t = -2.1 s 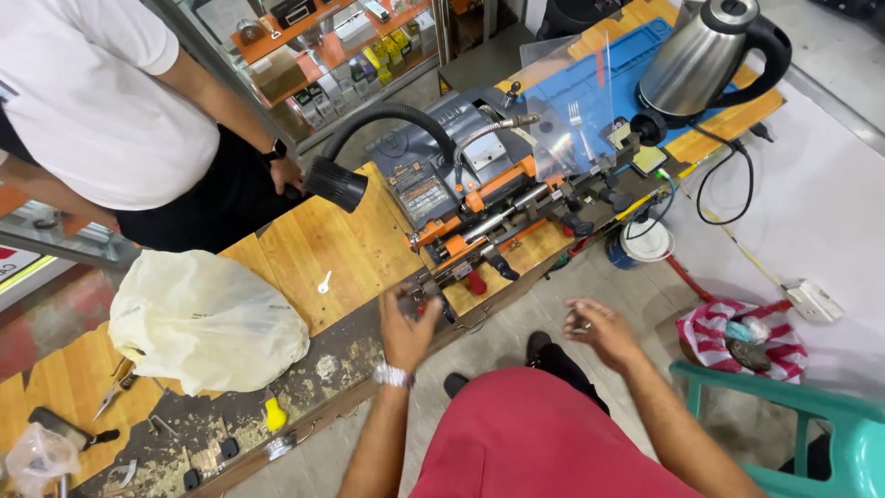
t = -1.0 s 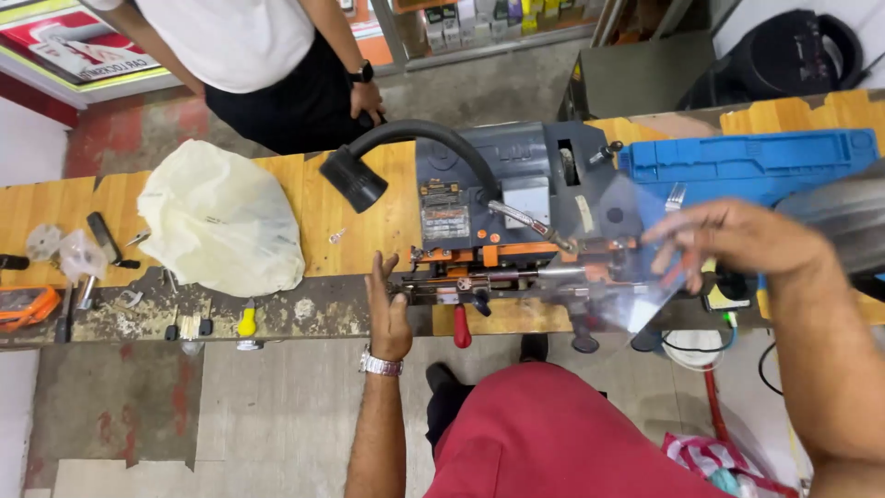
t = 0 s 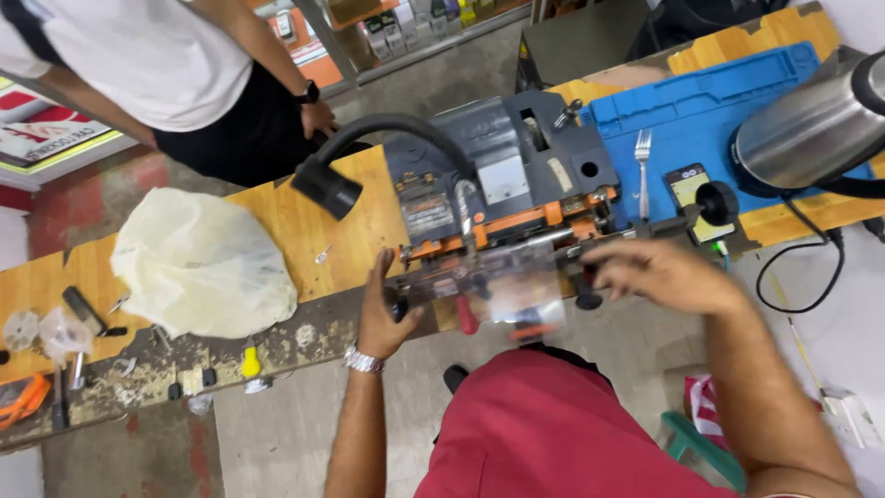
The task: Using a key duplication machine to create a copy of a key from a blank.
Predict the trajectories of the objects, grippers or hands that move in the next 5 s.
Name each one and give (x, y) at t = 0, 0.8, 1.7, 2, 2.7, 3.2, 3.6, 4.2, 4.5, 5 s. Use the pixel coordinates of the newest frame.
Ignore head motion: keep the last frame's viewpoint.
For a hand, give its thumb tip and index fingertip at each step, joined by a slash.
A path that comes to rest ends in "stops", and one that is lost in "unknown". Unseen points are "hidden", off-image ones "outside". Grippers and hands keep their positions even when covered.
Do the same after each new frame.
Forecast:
key clamp carriage with red handle: (449, 284) (437, 270) (442, 265) (443, 264) (445, 271) (444, 271) (446, 262) stops
left hand: (424, 306)/(385, 251) (416, 283)/(372, 234) (424, 294)/(380, 226) (420, 293)/(376, 225) (424, 302)/(384, 237) (419, 294)/(380, 234) (416, 279)/(377, 228) stops
right hand: (607, 275)/(583, 259) (607, 170)/(600, 185) unknown

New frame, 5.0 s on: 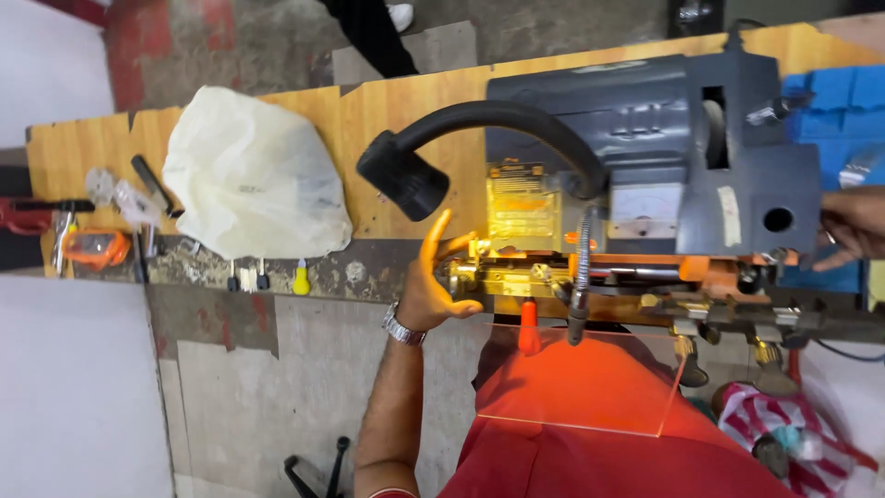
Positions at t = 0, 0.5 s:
right hand: (797, 193)/(786, 227) (813, 200)/(800, 207)

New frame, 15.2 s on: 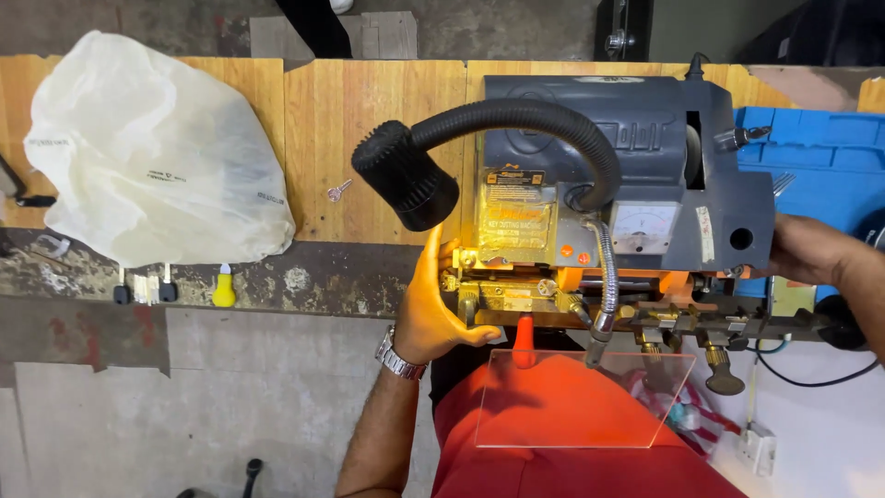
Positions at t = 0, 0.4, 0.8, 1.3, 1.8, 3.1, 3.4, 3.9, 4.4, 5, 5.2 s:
key clamp carriage with red handle: (519, 297) (515, 299) (516, 299) (515, 300) (513, 301) (510, 298) (509, 299) (506, 298) stops
left hand: (501, 335)/(437, 221) (501, 335)/(445, 220) (499, 336)/(445, 219) (500, 337)/(446, 222) (499, 338)/(445, 223) (495, 338)/(446, 224) (495, 336)/(447, 228) (495, 335)/(451, 231) (493, 337)/(452, 231) (494, 344)/(444, 228) (491, 337)/(452, 228)
right hand: (745, 208)/(723, 232) (732, 226)/(716, 237) (739, 223)/(726, 227) (730, 226)/(721, 232) (733, 233)/(728, 238) (734, 226)/(719, 237) (734, 228)/(722, 241) (733, 236)/(724, 245) (734, 239)/(724, 249) (734, 246)/(727, 254) (735, 237)/(730, 246)

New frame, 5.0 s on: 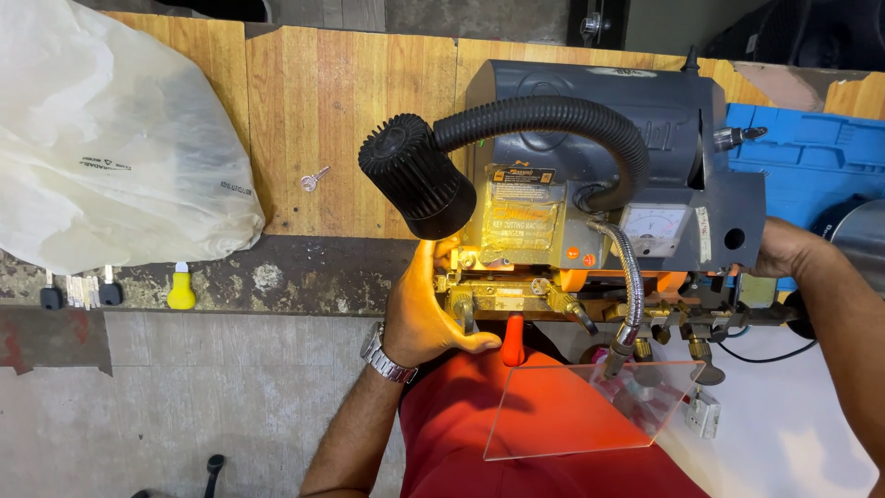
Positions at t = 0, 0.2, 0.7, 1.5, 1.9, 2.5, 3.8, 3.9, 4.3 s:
left hand: (506, 350)/(447, 223) (502, 343)/(456, 224) (500, 344)/(454, 223) (496, 342)/(454, 224) (499, 342)/(457, 235) (498, 340)/(458, 239) (493, 342)/(456, 249) stops
right hand: (711, 236)/(705, 243) (715, 227)/(709, 236) (714, 228)/(708, 238) (716, 231)/(705, 240) (714, 235)/(705, 245) (717, 232)/(705, 242) (725, 224)/(704, 234) stops

